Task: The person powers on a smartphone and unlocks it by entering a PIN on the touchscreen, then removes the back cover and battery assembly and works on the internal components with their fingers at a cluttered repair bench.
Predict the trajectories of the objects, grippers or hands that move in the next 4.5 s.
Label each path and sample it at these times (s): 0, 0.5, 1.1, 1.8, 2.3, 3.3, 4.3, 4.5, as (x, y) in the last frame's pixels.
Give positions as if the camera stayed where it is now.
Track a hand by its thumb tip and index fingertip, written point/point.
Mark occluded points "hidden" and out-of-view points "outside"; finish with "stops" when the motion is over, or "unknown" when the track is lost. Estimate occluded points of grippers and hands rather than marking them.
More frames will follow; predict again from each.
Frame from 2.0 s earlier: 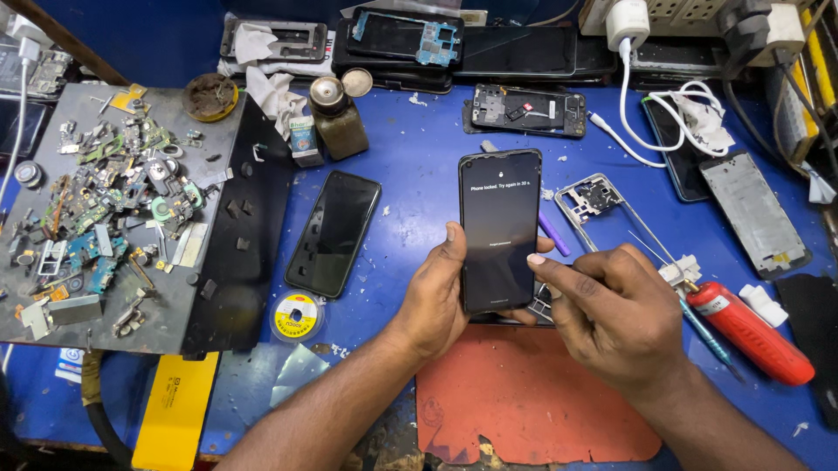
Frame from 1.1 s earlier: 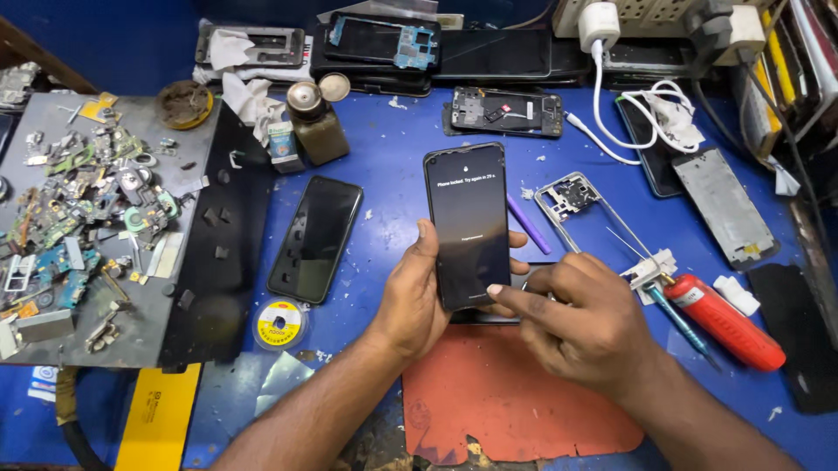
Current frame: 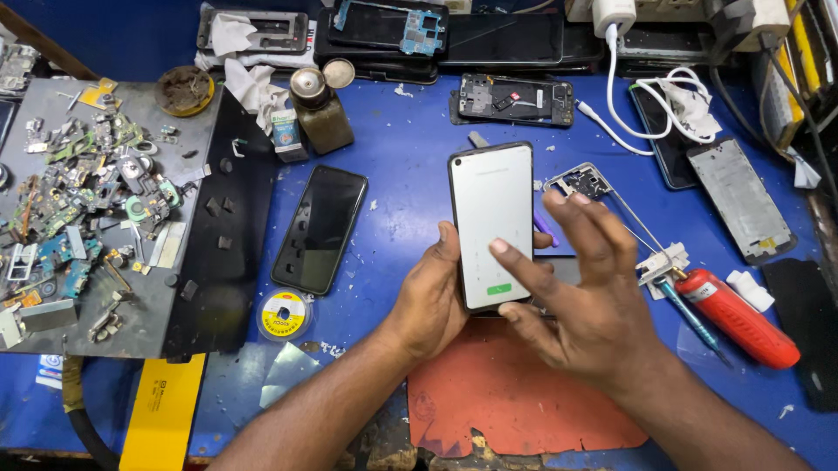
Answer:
black smartphone with lit punch-hole screen: (494, 225) (478, 216) (484, 218) (475, 212) (479, 219) (463, 209) stops
left hand: (440, 220)/(515, 221) (428, 216)/(505, 215) (430, 216)/(498, 215) (420, 213)/(491, 211) (424, 215)/(501, 218) (404, 196)/(491, 195) stops
right hand: (496, 305)/(492, 248) (508, 291)/(503, 245) (490, 320)/(477, 271) (510, 300)/(489, 270) (534, 286)/(513, 263) (522, 314)/(489, 286) (512, 311)/(477, 287) (524, 304)/(498, 275)

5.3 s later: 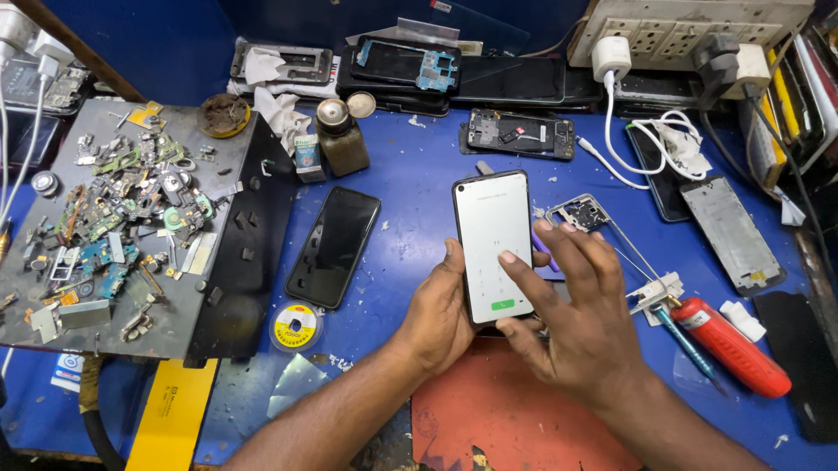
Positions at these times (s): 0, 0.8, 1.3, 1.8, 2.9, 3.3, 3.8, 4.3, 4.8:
black smartphone with lit punch-hole screen: (495, 246) (490, 243) (489, 243) (481, 236) stops
left hand: (445, 237)/(512, 234) (438, 234)/(503, 232) (438, 235)/(499, 232) stops
right hand: (496, 321)/(499, 257) (491, 321)/(487, 270) (488, 331)/(481, 285) (517, 303)/(507, 271) (488, 329)/(477, 283) (494, 319)/(494, 269) (485, 336)/(481, 282) stops

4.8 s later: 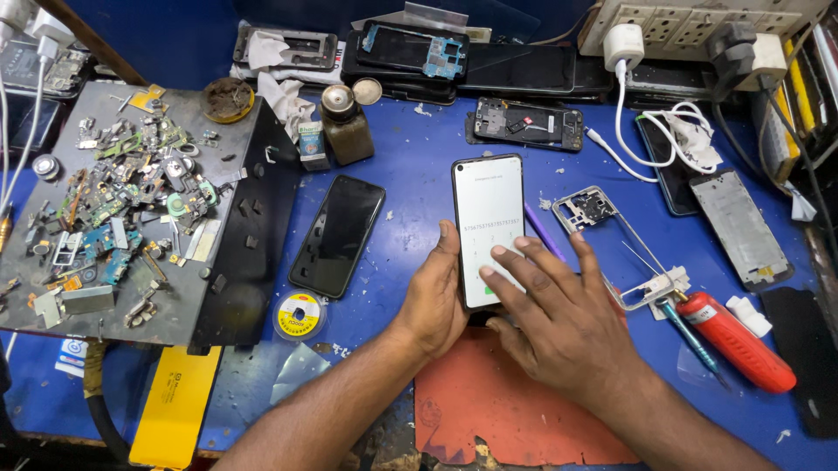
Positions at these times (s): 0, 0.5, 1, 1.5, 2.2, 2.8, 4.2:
black smartphone with lit punch-hole screen: (490, 230) (494, 233) (469, 218) (469, 218) (482, 228) (479, 224) (487, 231)
left hand: (439, 224)/(500, 221) (442, 225)/(502, 223) (415, 208)/(494, 203) (412, 202)/(495, 199) (426, 212)/(510, 226) (424, 209)/(505, 216) (436, 214)/(514, 223)
right hand: (492, 324)/(485, 270) (477, 329)/(485, 256) (527, 300)/(513, 277) (523, 315)/(502, 284) (525, 306)/(501, 276) (520, 312)/(497, 286) (560, 270)/(555, 254)

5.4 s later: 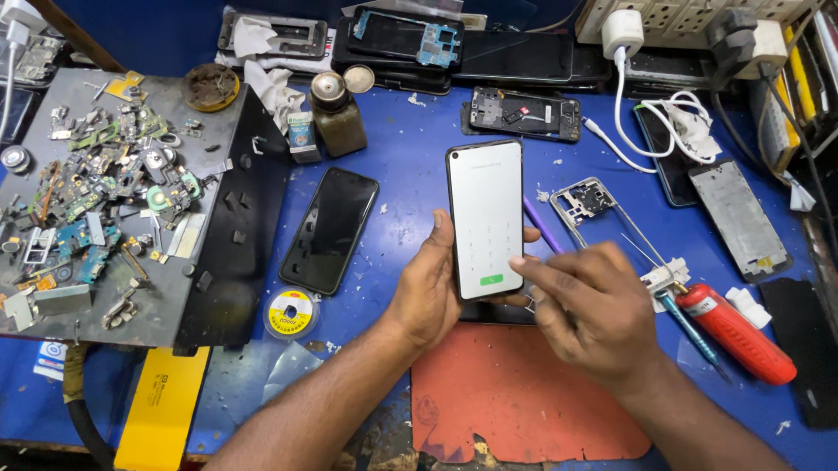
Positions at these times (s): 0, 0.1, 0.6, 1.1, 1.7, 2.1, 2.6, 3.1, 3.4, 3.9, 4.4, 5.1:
black smartphone with lit punch-hole screen: (487, 220) (496, 224) (493, 225) (493, 226) (488, 225) (481, 219) (486, 223) (466, 211) (467, 211) (468, 213) (469, 214) (488, 226)
left hand: (434, 210)/(512, 213) (443, 216)/(515, 217) (441, 219)/(509, 220) (442, 219)/(513, 221) (435, 216)/(510, 221) (429, 213)/(505, 218) (432, 215)/(499, 213) (411, 201)/(492, 195) (409, 201)/(492, 195) (413, 200)/(497, 201) (412, 200)/(496, 202) (432, 213)/(507, 221)
right hand: (540, 292)/(517, 260) (519, 298)/(508, 248) (519, 287)/(519, 238) (507, 301)/(493, 257) (525, 292)/(503, 262) (535, 293)/(510, 267) (514, 304)/(491, 276) (545, 282)/(526, 256) (527, 315)/(496, 289) (524, 317)/(491, 291) (528, 316)/(495, 290) (513, 308)/(494, 271)

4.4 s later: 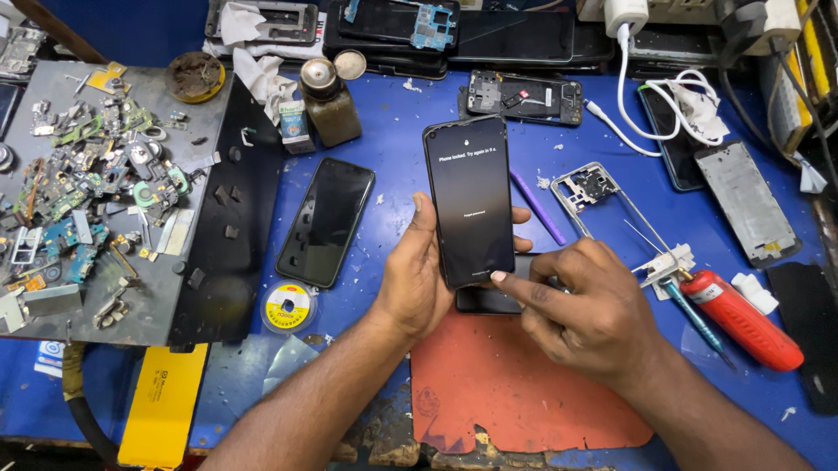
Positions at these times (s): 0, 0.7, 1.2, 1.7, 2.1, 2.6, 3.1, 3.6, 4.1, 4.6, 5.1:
black smartphone with lit punch-hole screen: (470, 201) (490, 214) (481, 208) (506, 222) (490, 212) (496, 217) (484, 209) (475, 205) (484, 211) (478, 206) (486, 212)
left hand: (411, 189)/(498, 188) (432, 201)/(510, 208) (427, 200)/(507, 212) (448, 213)/(522, 214) (436, 207)/(506, 207) (439, 209)/(514, 212) (427, 203)/(510, 203) (421, 198)/(502, 198) (430, 208)/(494, 204) (421, 201)/(505, 202) (432, 209)/(500, 207)
right hand: (532, 304)/(498, 278) (517, 296)/(497, 259) (534, 299)/(504, 277) (502, 300)/(490, 246) (519, 278)/(518, 231) (501, 301)/(487, 249) (505, 301)/(494, 257) (517, 292)/(500, 258) (493, 318)/(474, 276) (527, 285)/(510, 252) (507, 307)/(482, 262)

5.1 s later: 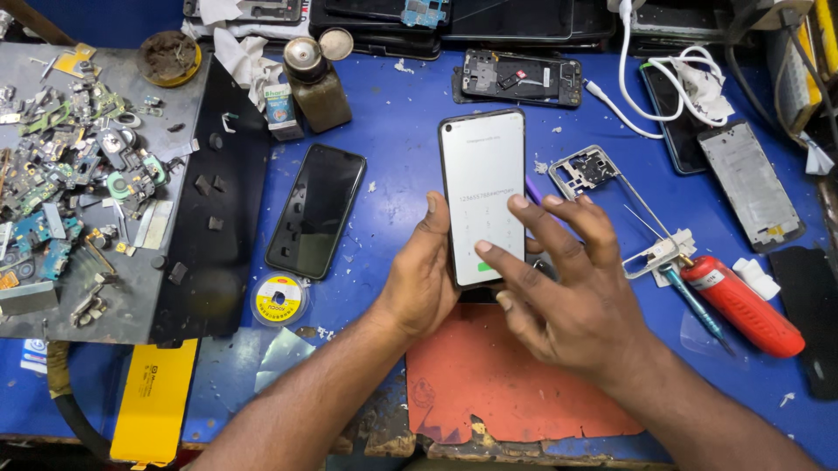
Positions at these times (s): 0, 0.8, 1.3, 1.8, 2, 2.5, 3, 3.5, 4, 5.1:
black smartphone with lit punch-hole screen: (483, 198) (497, 207) (498, 207) (500, 207) (490, 202) (483, 198) (490, 201) (472, 191) (480, 197) (472, 192)
left hand: (427, 194)/(498, 192) (439, 199)/(513, 202) (442, 201)/(517, 208) (443, 202)/(519, 204) (433, 200)/(513, 205) (426, 194)/(508, 197) (430, 198)/(504, 197) (413, 190)/(502, 187) (422, 193)/(498, 189) (412, 184)/(505, 191)
right hand: (506, 295)/(480, 249) (501, 296)/(482, 244) (503, 284)/(487, 233) (501, 290)/(486, 235) (511, 275)/(501, 225) (513, 275)/(501, 232) (494, 302)/(473, 256) (526, 275)/(505, 243) (505, 295)/(480, 265) (547, 279)/(513, 257)

